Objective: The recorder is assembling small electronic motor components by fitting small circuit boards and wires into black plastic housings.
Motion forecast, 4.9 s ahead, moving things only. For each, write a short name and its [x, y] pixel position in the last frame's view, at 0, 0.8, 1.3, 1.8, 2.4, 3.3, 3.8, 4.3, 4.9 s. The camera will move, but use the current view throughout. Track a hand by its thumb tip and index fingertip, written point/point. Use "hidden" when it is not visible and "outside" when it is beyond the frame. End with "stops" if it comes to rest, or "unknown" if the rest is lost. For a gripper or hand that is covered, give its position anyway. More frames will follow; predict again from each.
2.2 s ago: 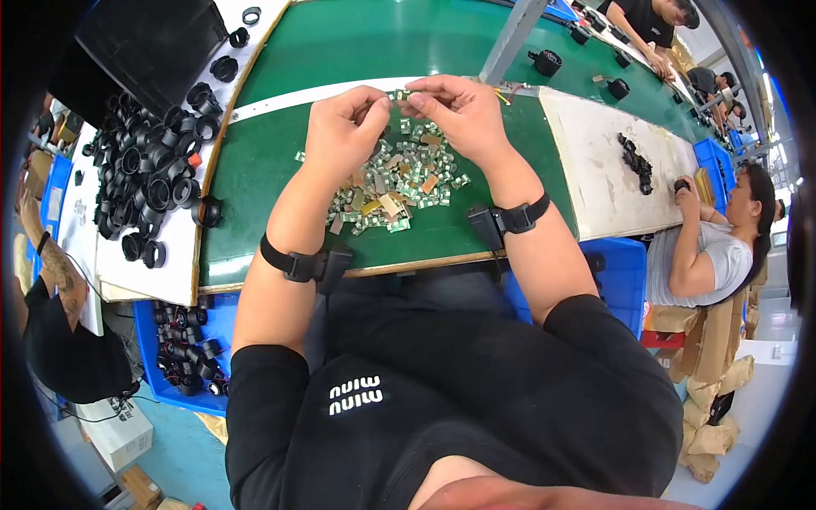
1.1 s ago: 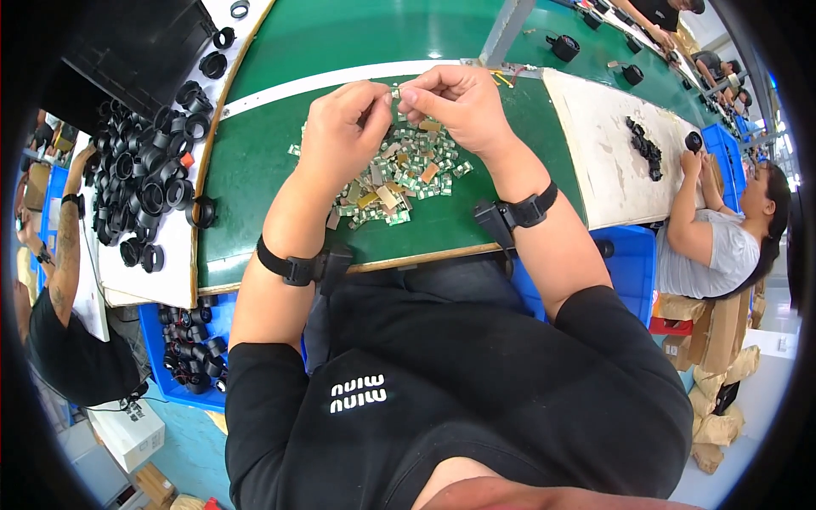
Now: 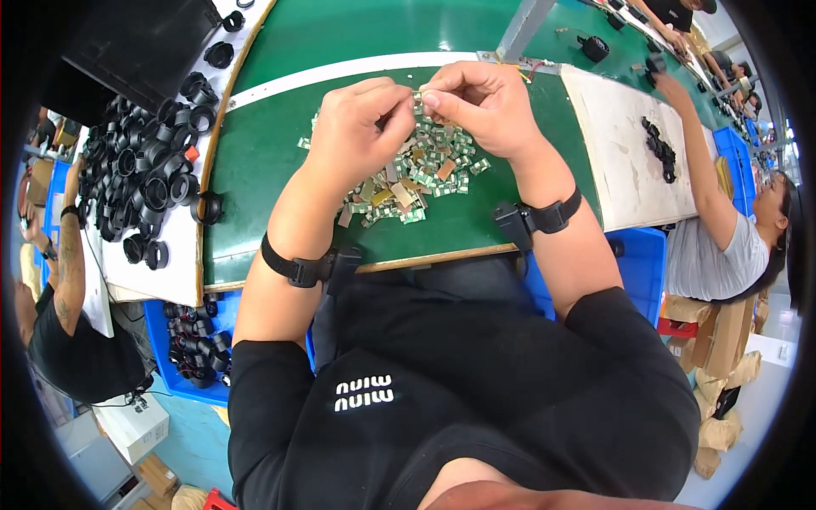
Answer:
black cylindrical housing with wires: hidden [373, 91] [424, 17] [475, 16] stops
black housing with wired circuit board: hidden hidden outside outside [373, 17] [373, 134] [314, 71] [289, 79] [296, 112]
small green circuit board: [417, 97] [325, 31] [388, 2] hidden hidden [460, 2] stops
left hand: [410, 104]/[411, 104] [340, 57]/[341, 52] [333, 58]/[327, 49] [358, 67]/[349, 56] [349, 59]/[333, 47] [366, 114]/[376, 97] [299, 58]/[325, 47] [344, 58]/[338, 36] [328, 63]/[349, 40]
right hand: [428, 98]/[427, 98] [391, 85]/[369, 71] [425, 39]/[439, 1] [475, 68]/[480, 38] [390, 22]/outside [452, 179]/[448, 101] [588, 274]/[597, 268] [573, 257]/[589, 241] [568, 249]/[582, 243]

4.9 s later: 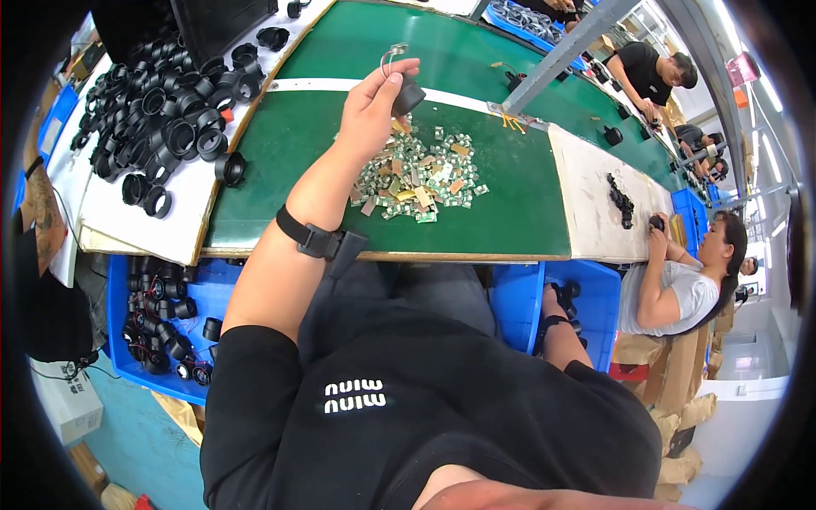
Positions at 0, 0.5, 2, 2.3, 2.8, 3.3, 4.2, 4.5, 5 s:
black housing with wired circuit board: [404, 96] [416, 90] [460, 118] [463, 113] [463, 105] [478, 115] [469, 100] [444, 82] [205, 75]
left hand: [396, 76]/[414, 64] [389, 65]/[414, 57] [430, 106]/[422, 98] [421, 93]/[425, 93] [421, 95]/[423, 76] [305, 130]/[438, 69] [417, 103]/[430, 85] [407, 92]/[410, 68] [212, 89]/[175, 82]
right hand: [528, 290]/[542, 287] [575, 271]/[564, 269] [438, 95]/[413, 112] [439, 87]/[414, 109] [452, 79]/[426, 97] [475, 90]/[443, 91] [454, 81]/[441, 80] [443, 95]/[443, 95] [436, 104]/[441, 98]

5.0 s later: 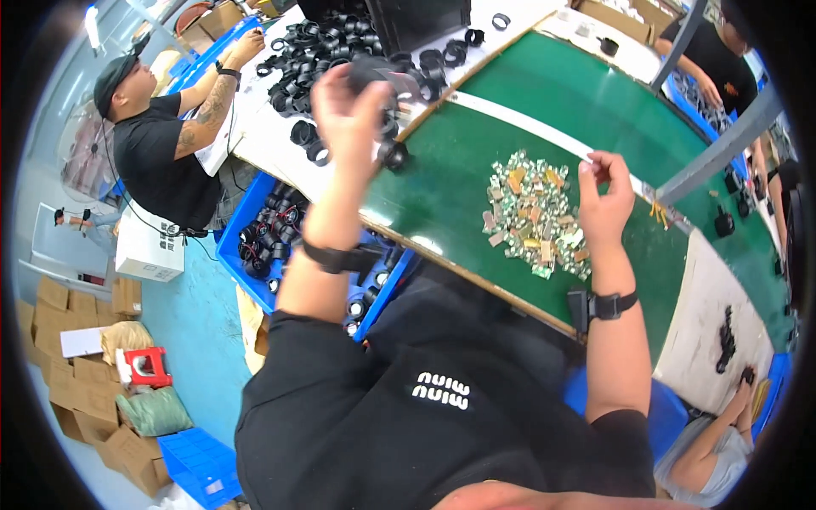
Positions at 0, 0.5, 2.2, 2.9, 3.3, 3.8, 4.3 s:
black housing with wired circuit board: [372, 79] [228, 105] [235, 101] [235, 101] [235, 101] [235, 101] hidden
black cylindrical housing with wires: hidden hidden [339, 267] [533, 123] [566, 119] [594, 142] [584, 141]
black plastic ring cover: hidden hidden hidden hidden hidden [678, 183] [616, 153]
left hand: [384, 86]/[353, 68] [245, 99]/[224, 112] [360, 274]/[356, 273] [510, 96]/[547, 100] [561, 98]/[573, 95] [595, 158]/[592, 117] [587, 168]/[596, 124]
right hand: [585, 165]/[591, 160] [613, 179]/[615, 171] [628, 437]/[632, 433] [669, 426]/[671, 422] [648, 428]/[643, 428] [677, 191]/[686, 171] [598, 168]/[613, 138]

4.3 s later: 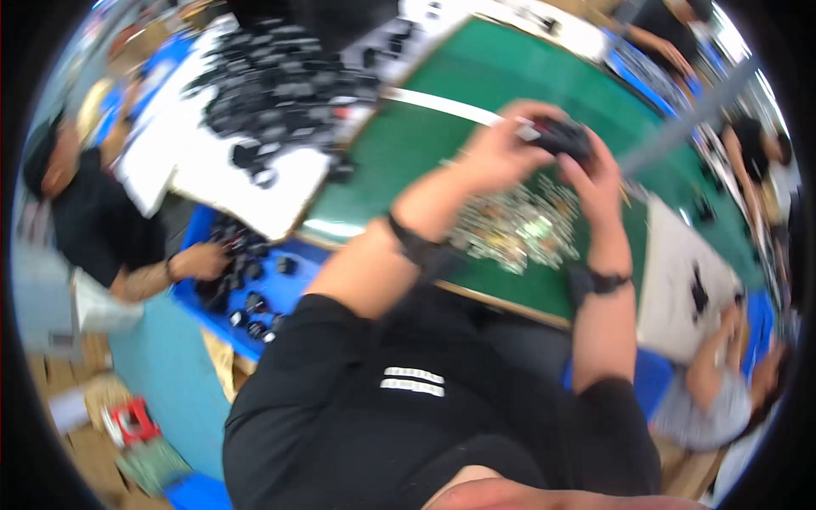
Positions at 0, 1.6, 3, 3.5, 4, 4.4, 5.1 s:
black cylindrical housing with wires: [544, 134] [503, 153] [520, 188] [530, 171] [572, 135] [592, 135] [592, 135]
black plastic ring cover: [575, 142] [497, 172] [513, 196] [548, 164] [574, 140] [594, 141] [594, 141]
small green circuit board: hidden [548, 155] [540, 154] [559, 162] [568, 129] [573, 107] [573, 107]
left hand: [549, 160]/[556, 115] [504, 104]/[508, 103] [540, 159]/[541, 163] [549, 165]/[547, 170] [502, 95]/[495, 84] [486, 369]/[475, 367] [275, 298]/[260, 286]
right hand: [559, 158]/[570, 126] [549, 159]/[552, 167] [559, 160]/[556, 171] [566, 165]/[561, 169] [572, 122]/[568, 106] [591, 146]/[618, 120] [569, 367]/[596, 360]

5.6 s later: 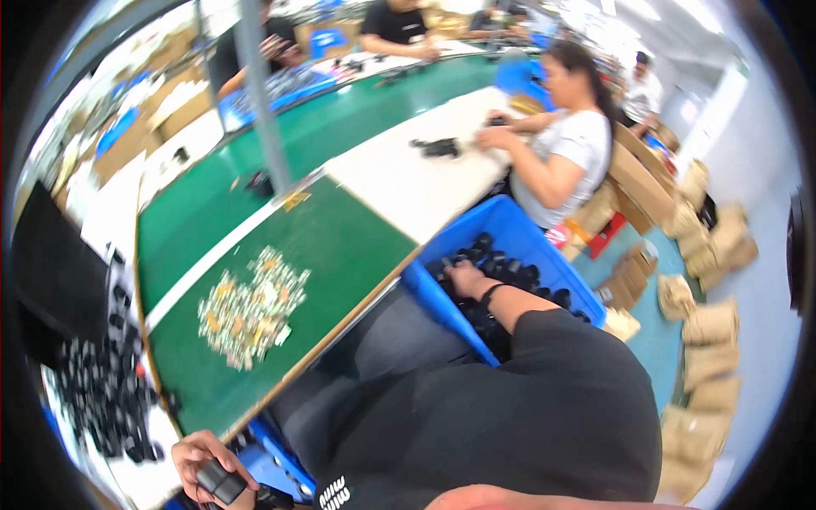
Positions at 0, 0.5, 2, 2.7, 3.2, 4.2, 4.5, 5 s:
black housing with wired circuit board: hidden hidden [136, 406] [165, 354] [230, 247] [230, 253] [227, 248] [233, 254]
black housing with blue board inside: [221, 482] [213, 250] [169, 313] stops
left hand: [200, 489]/[197, 455] [219, 250]/[207, 227] [142, 400]/[125, 411] [138, 348]/[150, 335] [218, 257]/[203, 236] [214, 263]/[212, 249] [214, 259]/[207, 240] [219, 264]/[215, 250]
right hand: [454, 285]/[448, 272] [392, 323]/[388, 315] [401, 267]/[396, 264] [236, 240]/[235, 251] [224, 235]/[228, 238] [221, 235]/[217, 250] [227, 231]/[207, 238] [225, 250]/[215, 245]

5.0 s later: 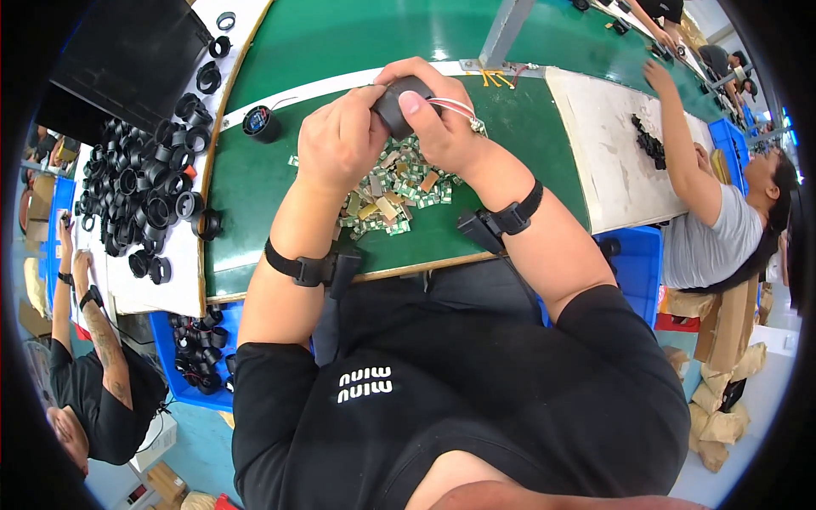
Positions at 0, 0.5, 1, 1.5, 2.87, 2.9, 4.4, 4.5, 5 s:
black housing with wired circuit board: [404, 107] [405, 114] [397, 85] [395, 74] [415, 84] [415, 85] [403, 89] [402, 90] [395, 88]
left hand: [371, 105]/[379, 88] [373, 118]/[374, 103] [371, 96]/[365, 80] [369, 84]/[358, 59] [409, 98]/[407, 90] [409, 101]/[407, 93] [401, 92]/[411, 104] [401, 91]/[411, 106] [393, 88]/[404, 101]
right hand: [400, 100]/[383, 81] [394, 114]/[384, 85] [377, 103]/[392, 55] [400, 99]/[383, 49] [431, 50]/[420, 67] [431, 50]/[419, 68] [418, 56]/[417, 74] [416, 55]/[416, 73] [411, 51]/[411, 70]

